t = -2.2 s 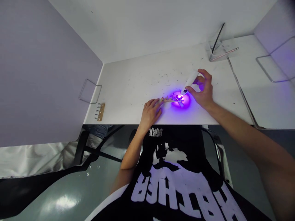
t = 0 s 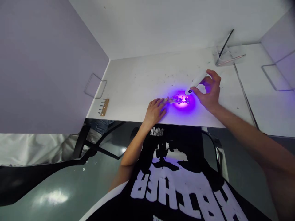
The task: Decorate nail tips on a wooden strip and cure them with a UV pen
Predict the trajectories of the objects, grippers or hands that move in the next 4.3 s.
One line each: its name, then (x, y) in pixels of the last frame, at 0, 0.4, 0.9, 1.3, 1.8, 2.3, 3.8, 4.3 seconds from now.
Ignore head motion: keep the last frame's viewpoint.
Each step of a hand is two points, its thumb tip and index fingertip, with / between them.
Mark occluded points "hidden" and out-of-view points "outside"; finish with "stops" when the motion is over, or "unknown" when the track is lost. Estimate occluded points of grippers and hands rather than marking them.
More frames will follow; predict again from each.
white UV pen: (197, 83) (191, 85) (189, 86) stops
right hand: (189, 92)/(205, 72) (185, 95)/(201, 76) (183, 94)/(195, 76) (183, 94)/(194, 76) (183, 95)/(194, 77) (184, 94)/(195, 75) stops

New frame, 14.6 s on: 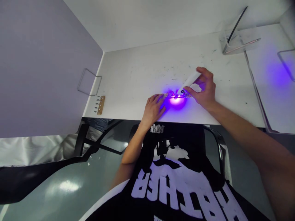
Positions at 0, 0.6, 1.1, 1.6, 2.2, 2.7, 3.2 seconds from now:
right hand: (183, 92)/(196, 69) (184, 90)/(199, 68) (183, 91)/(197, 69) (183, 91)/(198, 69) (185, 90)/(198, 70) (183, 92)/(197, 70) (181, 88)/(196, 63)

